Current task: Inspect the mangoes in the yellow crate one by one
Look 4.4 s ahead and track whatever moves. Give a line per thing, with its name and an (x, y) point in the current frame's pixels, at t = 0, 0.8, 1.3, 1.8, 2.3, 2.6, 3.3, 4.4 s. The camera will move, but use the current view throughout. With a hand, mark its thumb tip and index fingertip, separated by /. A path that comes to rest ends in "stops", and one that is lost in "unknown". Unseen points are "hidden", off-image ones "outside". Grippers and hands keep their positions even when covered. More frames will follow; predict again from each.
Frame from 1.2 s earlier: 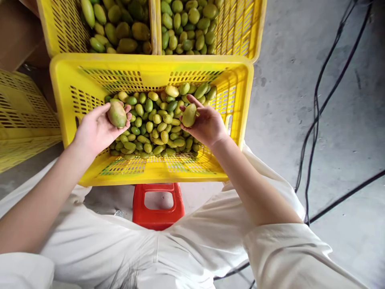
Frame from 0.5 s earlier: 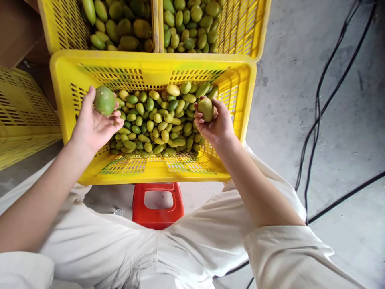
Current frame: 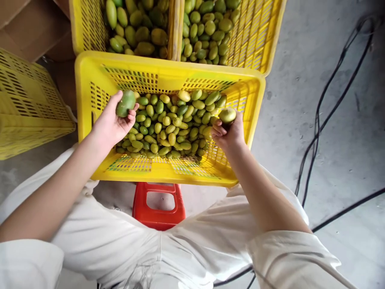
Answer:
large green mango: (126, 103) (116, 105) (115, 92) hidden hidden hidden hidden hidden
left hand: (122, 90)/(128, 93) (111, 93)/(119, 96) (117, 92)/(111, 88) (144, 33)/(135, 16) (156, 140)/(156, 137) (162, 149)/(155, 138) (160, 152)/(151, 145) (143, 141)/(144, 147)
right hand: (231, 104)/(226, 116) (231, 64)/(229, 54) (227, 58)/(227, 43) (247, 57)/(238, 42) (213, 110)/(205, 110) (207, 132)/(203, 132) (185, 154)/(187, 139) (192, 139)/(189, 144)

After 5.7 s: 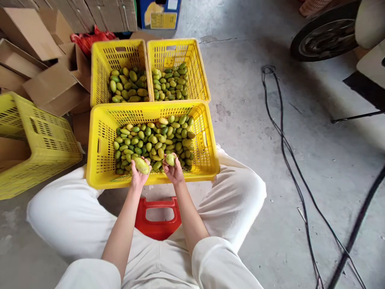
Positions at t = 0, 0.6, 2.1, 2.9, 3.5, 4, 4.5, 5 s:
left hand: (132, 156)/(142, 158) (140, 160)/(147, 154) (140, 158)/(145, 155) (143, 159)/(145, 157) (141, 159)/(144, 154) (144, 159)/(144, 158) (143, 158)/(147, 154) (139, 157)/(141, 157)

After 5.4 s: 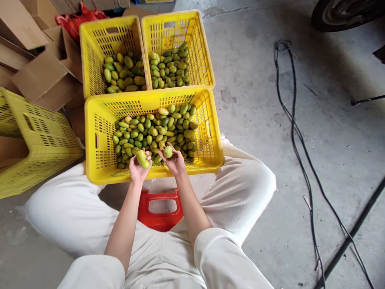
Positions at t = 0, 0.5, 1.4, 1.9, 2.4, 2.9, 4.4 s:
oblong pale yellow-green mango: (142, 159) (144, 161) (142, 162) (144, 158) (141, 159) (149, 153) (142, 157)
right hand: (172, 149)/(170, 141) (169, 149)/(172, 146) (168, 150)/(169, 146) (171, 150)/(170, 144) (169, 147)/(169, 146) (171, 146)/(171, 145) (179, 143)/(171, 149)

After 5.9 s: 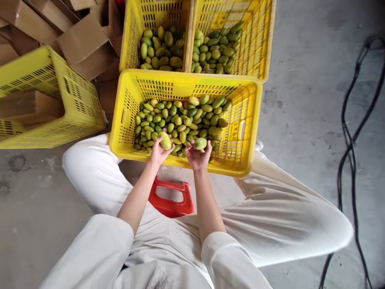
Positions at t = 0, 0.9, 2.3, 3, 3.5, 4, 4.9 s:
small light green mango: (200, 144) (195, 143) (193, 144) (194, 148) (190, 143) (196, 147) (192, 147)
right hand: (209, 138)/(199, 140) (201, 139)/(199, 136) (199, 137)/(193, 137) (194, 141)/(197, 141) (191, 140)/(193, 137) (201, 137)/(196, 139) (192, 140)/(194, 139)

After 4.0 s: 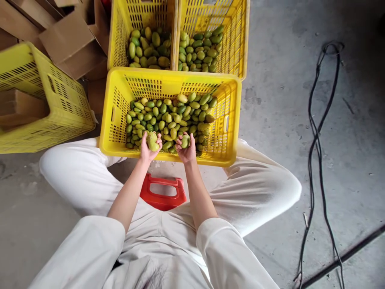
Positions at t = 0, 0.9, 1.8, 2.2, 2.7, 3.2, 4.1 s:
oblong pale yellow-green mango: (152, 141) (155, 139) (158, 136) (158, 138) (159, 143) (154, 140) (154, 137)
left hand: (148, 132)/(154, 133) (152, 132)/(159, 130) (155, 132)/(159, 132) (154, 132)/(158, 133) (157, 135)/(158, 135) (148, 132)/(157, 129) (145, 129)/(154, 132)
right hand: (189, 132)/(185, 134) (182, 135)/(183, 134) (183, 135)/(183, 133) (187, 131)/(181, 133) stops

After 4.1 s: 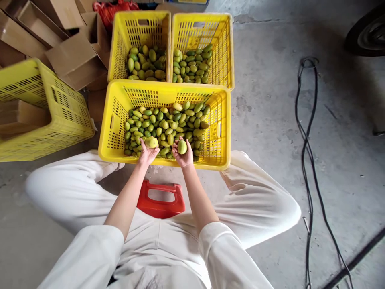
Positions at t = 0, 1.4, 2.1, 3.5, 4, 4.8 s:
oblong pale yellow-green mango: (152, 142) (156, 142) (153, 142) (148, 140) (160, 144) (154, 144)
left hand: (143, 135)/(151, 138) (151, 136)/(155, 137) (147, 135)/(155, 133) (143, 134)/(150, 134) (156, 138)/(155, 137) (151, 136)/(156, 137)

